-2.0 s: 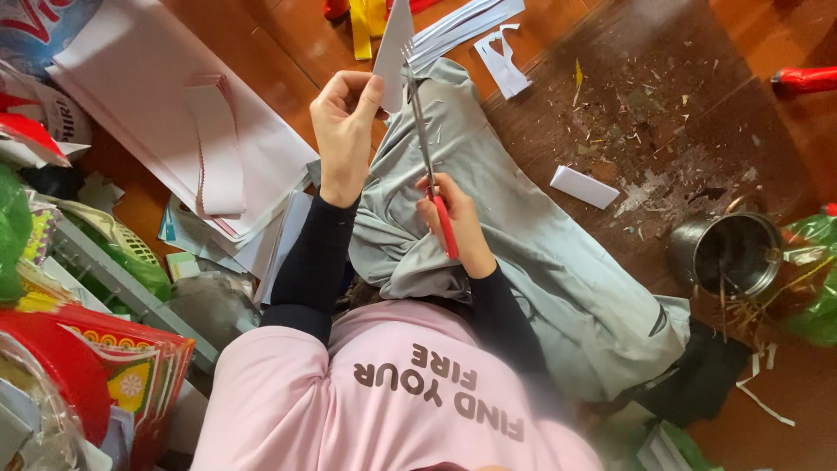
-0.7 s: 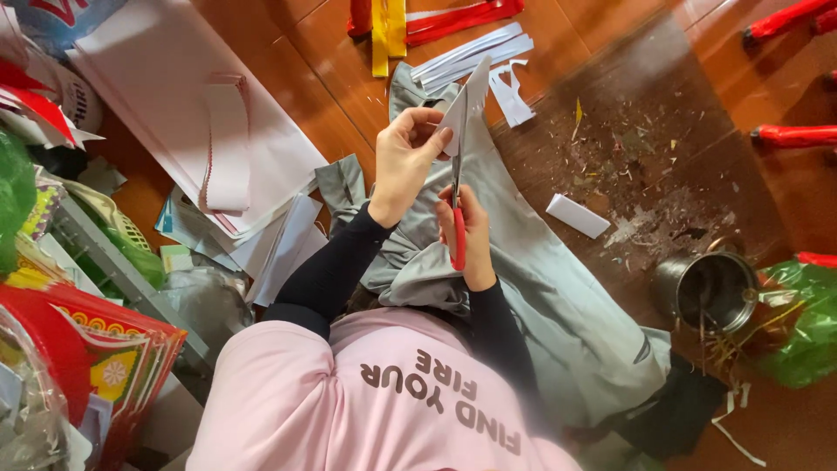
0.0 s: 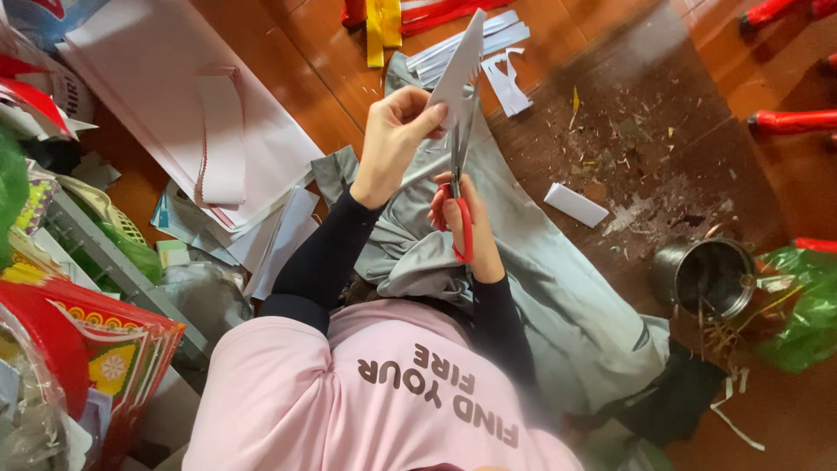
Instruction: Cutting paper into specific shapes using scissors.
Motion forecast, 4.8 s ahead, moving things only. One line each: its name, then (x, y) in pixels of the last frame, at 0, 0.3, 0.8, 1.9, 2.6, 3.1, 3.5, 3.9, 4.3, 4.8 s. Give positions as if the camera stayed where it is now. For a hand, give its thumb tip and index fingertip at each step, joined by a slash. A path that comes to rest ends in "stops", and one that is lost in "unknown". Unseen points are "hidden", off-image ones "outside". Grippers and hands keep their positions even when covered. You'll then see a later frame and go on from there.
white paper cutout with fringed edges: (459, 69) (470, 89) (474, 92) (451, 100) (404, 44) (456, 86) (455, 83) (460, 84) (467, 89) (468, 92)
left hand: (441, 108)/(444, 110) (449, 119)/(448, 121) (451, 124)/(446, 127) (428, 133)/(425, 139) (402, 87)/(405, 91) (444, 125)/(442, 128) stops

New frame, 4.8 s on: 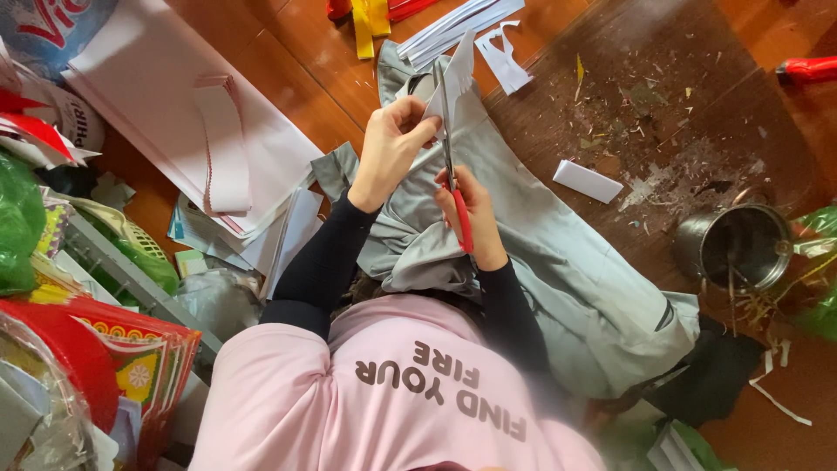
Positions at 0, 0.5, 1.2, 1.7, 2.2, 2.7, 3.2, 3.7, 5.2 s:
white paper cutout with fringed edges: (452, 81) (434, 69) (435, 67) (446, 74) (436, 70) (424, 74) (423, 69) (442, 76) (442, 75)
left hand: (435, 121)/(434, 124) (431, 116)/(431, 119) (429, 116)/(428, 117) (433, 123)/(428, 125) (424, 119)/(417, 124) (428, 120)/(428, 124) (423, 115)/(424, 119) (430, 123)/(425, 127) (434, 119)/(435, 122)

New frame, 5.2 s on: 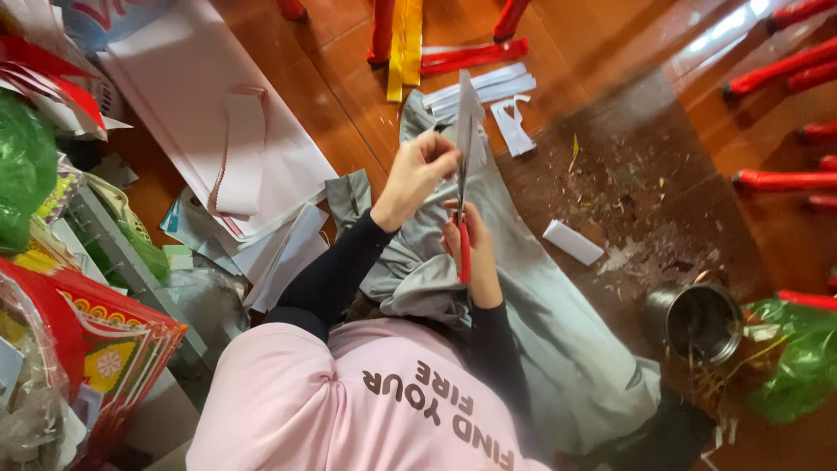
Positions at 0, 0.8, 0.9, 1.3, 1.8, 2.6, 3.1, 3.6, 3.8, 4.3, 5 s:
red-handled scissors: (460, 209) (462, 211) (462, 211) (457, 209) (512, 217) (597, 223) stops
white paper cutout with fringed edges: (469, 119) (475, 133) (476, 132) (469, 131) (444, 132) (532, 213) (535, 219) stops
left hand: (457, 156)/(457, 159) (457, 164)/(454, 167) (457, 165)/(453, 167) (447, 161)/(446, 161) (412, 141)/(412, 140) (461, 217)/(477, 186) (463, 147)/(465, 120) (433, 123)/(438, 113) (442, 153)/(439, 145) (465, 187)/(462, 180) (430, 160)/(426, 156)
right hand: (447, 220)/(447, 207) (447, 228)/(448, 208) (446, 226)/(449, 209) (443, 225)/(446, 211) (491, 244)/(487, 230) (564, 222)/(583, 213) stops

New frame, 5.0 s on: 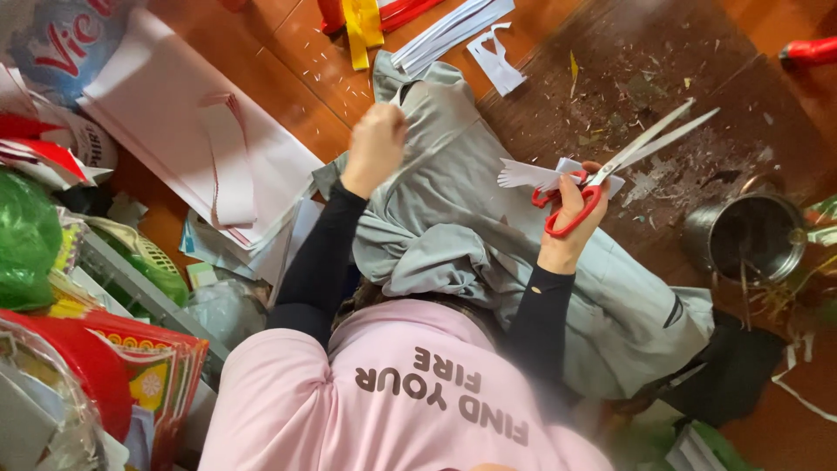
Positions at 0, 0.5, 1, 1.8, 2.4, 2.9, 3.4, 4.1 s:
red-handled scissors: (600, 175) (597, 176) (605, 177) (516, 185) (465, 185) (462, 188) (439, 193) (393, 176)
white paper cutout with fringed edges: (531, 175) (533, 175) (533, 179) (454, 106) (453, 134) (447, 132) (421, 133) (402, 131)
left hand: (409, 130)/(404, 127) (364, 116)/(353, 91) (401, 86)/(395, 81) (441, 106)/(442, 108) (440, 135)/(443, 129) (433, 130)/(436, 125) (404, 123)/(407, 127) (368, 120)/(366, 124)
right hand: (568, 176)/(586, 165) (568, 175)/(586, 164) (569, 180)/(587, 169) (497, 194)/(504, 186) (446, 199)/(454, 187) (448, 209)/(449, 195) (436, 211)/(435, 199) (391, 192)/(393, 178)

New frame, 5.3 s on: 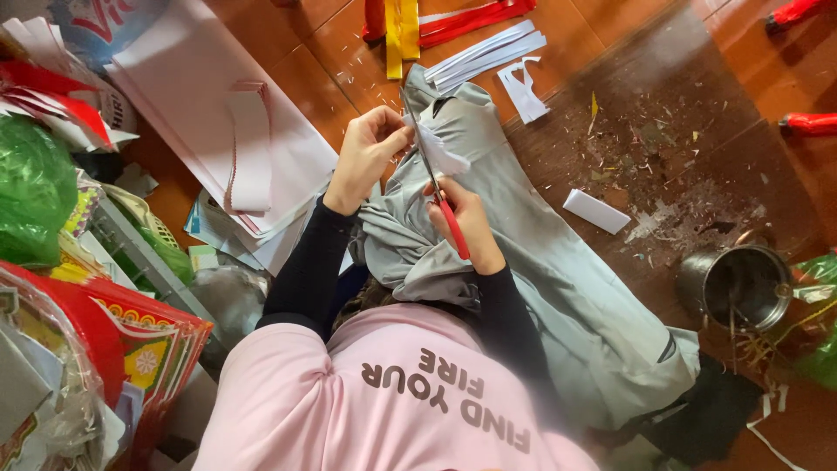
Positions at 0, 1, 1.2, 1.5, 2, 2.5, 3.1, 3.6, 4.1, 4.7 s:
red-handled scissors: (435, 187) (562, 202) (631, 209) (654, 237) (677, 257) stops
white paper cutout with fringed edges: (438, 148) (491, 122) (545, 141) (551, 179) (536, 206) (640, 229) (737, 448) stops
folded white paper rectangle: (596, 211) (596, 211) (596, 211) (596, 211) (596, 211) (596, 211) (596, 211) (594, 220) (631, 214) (556, 256)
left hand: (410, 129)/(407, 134) (466, 97)/(467, 94) (544, 126)/(543, 116) (565, 166)/(570, 164) (567, 202)/(567, 204) (558, 199)/(557, 198) (557, 216)/(576, 190) (563, 215)/(561, 205) (611, 232)/(619, 206) (584, 233)/(573, 261)
right hand: (431, 208)/(428, 193) (540, 220)/(541, 197) (611, 214)/(623, 205) (640, 246)/(662, 241) (575, 206)/(579, 201) (681, 258)/(675, 257) (694, 295)/(692, 291) (600, 257)/(607, 253) (601, 240)/(603, 238) (590, 237)/(584, 236)

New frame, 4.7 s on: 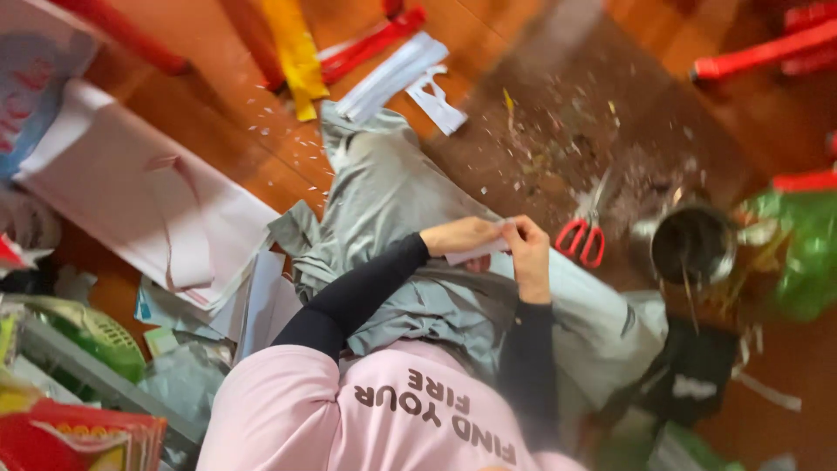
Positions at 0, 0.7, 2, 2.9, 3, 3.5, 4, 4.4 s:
red-handled scissors: (590, 213) (590, 213) (477, 229) (395, 240) (394, 238) (395, 235) (401, 235) (404, 234)
folded white paper rectangle: (477, 250) (509, 245) (327, 147) (328, 155) (330, 155) (338, 156) (347, 157) (349, 157)
left hand: (500, 222)/(501, 250) (502, 234)/(502, 233) (357, 172)/(354, 157) (354, 177)/(354, 181) (356, 178)/(356, 182) (361, 179)/(362, 180) (370, 181)/(372, 179) (372, 176)/(375, 173)
right hand: (508, 223)/(502, 224) (542, 209)/(533, 212) (458, 256)/(457, 239) (385, 265)/(381, 246) (384, 264)/(382, 244) (385, 254)/(384, 242) (392, 256)/(390, 245) (392, 258)/(390, 244)

